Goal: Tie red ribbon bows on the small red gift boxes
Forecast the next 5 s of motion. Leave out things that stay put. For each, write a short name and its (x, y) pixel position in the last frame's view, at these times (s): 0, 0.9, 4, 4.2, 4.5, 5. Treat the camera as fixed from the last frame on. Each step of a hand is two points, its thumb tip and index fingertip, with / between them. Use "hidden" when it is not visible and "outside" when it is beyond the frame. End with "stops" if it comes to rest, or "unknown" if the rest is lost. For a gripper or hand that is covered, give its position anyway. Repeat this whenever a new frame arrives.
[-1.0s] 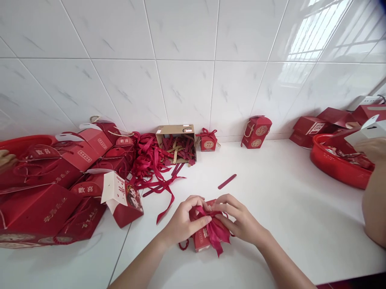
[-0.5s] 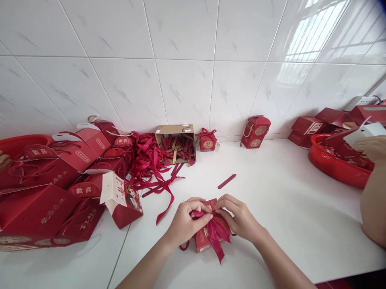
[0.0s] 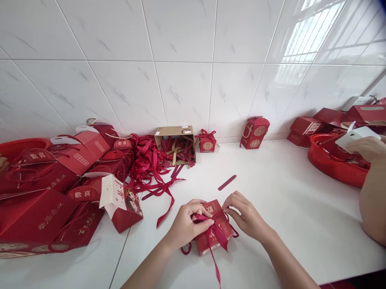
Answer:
small red gift box with cord handle: (211, 228) (213, 227) (221, 144) stops
red ribbon bow: (214, 226) (215, 225) (221, 137) stops
cartoon couple gift box: (122, 204) (122, 204) (122, 204) (122, 204) (118, 208) (165, 209)
long red satin ribbon: (170, 204) (170, 204) (170, 204) (166, 198) (172, 198) (173, 195)
right hand: (227, 206)/(224, 211) (226, 207)/(230, 213) (188, 195)/(179, 183) (175, 227)/(163, 220) (181, 214)/(182, 223) (183, 195)/(186, 170)

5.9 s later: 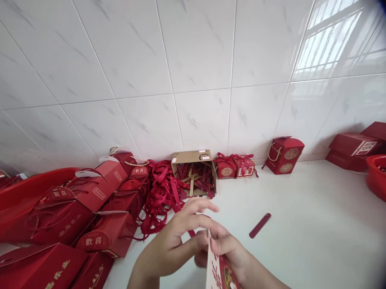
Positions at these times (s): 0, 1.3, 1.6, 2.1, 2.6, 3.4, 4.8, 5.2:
cartoon couple gift box: (220, 269) (176, 236) (187, 230) (224, 219) (222, 224) (224, 229) (231, 212) (213, 250)
dark red handle strap: hidden (209, 195) (224, 185) (230, 183) (219, 206) (235, 235) (239, 182) (256, 212)
left hand: (213, 237)/(222, 229) (168, 218)/(169, 221) (188, 207)/(185, 213) (228, 200)/(226, 205) (226, 217)/(230, 216) (226, 224)/(237, 229) (218, 192)/(222, 187) (209, 195)/(209, 177)
right hand: (211, 252)/(202, 232) (215, 200)/(209, 199) (230, 190)/(226, 190) (243, 193)/(243, 190) (238, 217)/(236, 211) (236, 229)/(236, 230) (237, 194)/(240, 196) (248, 224)/(252, 220)

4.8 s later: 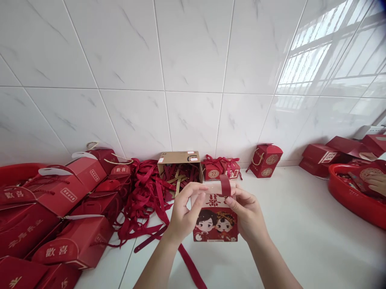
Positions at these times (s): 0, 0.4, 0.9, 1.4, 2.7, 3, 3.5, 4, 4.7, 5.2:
cartoon couple gift box: (215, 215) (195, 255) (194, 279) (195, 274) (204, 286) (203, 284) (202, 287) (202, 287) (218, 228) (212, 247)
dark red handle strap: (225, 185) (239, 216) (210, 253) (220, 267) (237, 275) (231, 272) (220, 288) (235, 273) (211, 208) (197, 232)
left hand: (205, 195)/(208, 191) (195, 199)/(197, 180) (215, 224)/(220, 203) (214, 227)/(221, 205) (222, 241)/(224, 214) (224, 244)/(226, 217) (225, 247)/(231, 220) (223, 257)/(229, 223) (182, 203)/(185, 200) (169, 211)/(172, 221)
right hand: (223, 198)/(225, 200) (232, 228)/(235, 224) (225, 237)/(217, 248) (230, 236)/(221, 249) (256, 271)/(231, 283) (254, 278)/(224, 285) (242, 260)/(226, 279) (235, 270)/(225, 263) (238, 207)/(236, 206) (221, 238)/(222, 243)

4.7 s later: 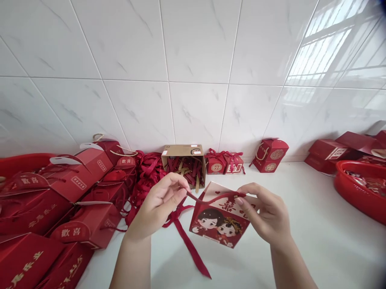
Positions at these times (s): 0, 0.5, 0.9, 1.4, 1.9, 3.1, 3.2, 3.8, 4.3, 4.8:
cartoon couple gift box: (220, 217) (214, 234) (211, 227) (212, 235) (215, 216) (217, 209) (216, 209) (223, 210) (228, 216) (218, 234)
dark red handle strap: (214, 198) (200, 219) (197, 236) (200, 225) (202, 230) (208, 237) (211, 239) (217, 243) (226, 259) (210, 239)
left hand: (185, 192)/(189, 190) (173, 199)/(176, 208) (193, 209)/(209, 206) (206, 210)/(216, 203) (212, 214)/(213, 210) (218, 222)/(230, 227) (218, 224)/(231, 226) (222, 231)/(236, 230) (222, 254)/(247, 240) (224, 243)/(224, 222)
right hand: (240, 198)/(239, 197) (223, 226)/(224, 231) (222, 229)/(219, 235) (224, 229)/(222, 235) (227, 226)/(221, 231) (240, 228)/(224, 239) (241, 228)/(224, 241) (242, 225)/(226, 235) (249, 228)/(238, 241) (238, 230)/(236, 233)

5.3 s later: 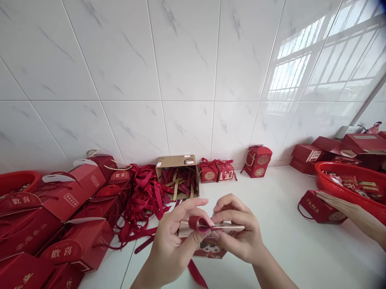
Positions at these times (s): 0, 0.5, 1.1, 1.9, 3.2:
cartoon couple gift box: (210, 239) (209, 243) (212, 254) (209, 253) (254, 177)
dark red handle strap: (199, 224) (200, 214) (197, 222) (198, 223) hidden
left hand: (210, 226)/(206, 205) (210, 220)/(202, 204) (205, 221)/(210, 221) (206, 220)/(212, 221) (180, 190)/(174, 180)
right hand: (214, 233)/(210, 225) (211, 229)/(207, 225) (208, 237)/(204, 234) (203, 238)/(198, 237) (252, 186)/(257, 184)

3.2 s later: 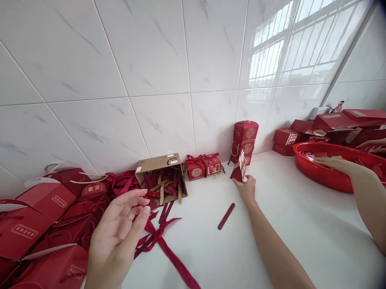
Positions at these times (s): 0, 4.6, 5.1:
cartoon couple gift box: (240, 168) (235, 159) (235, 159)
gold handle strap: hidden (186, 207) (213, 239)
right hand: (239, 177)/(243, 175) (193, 216)/(191, 221) (197, 226)/(198, 219)

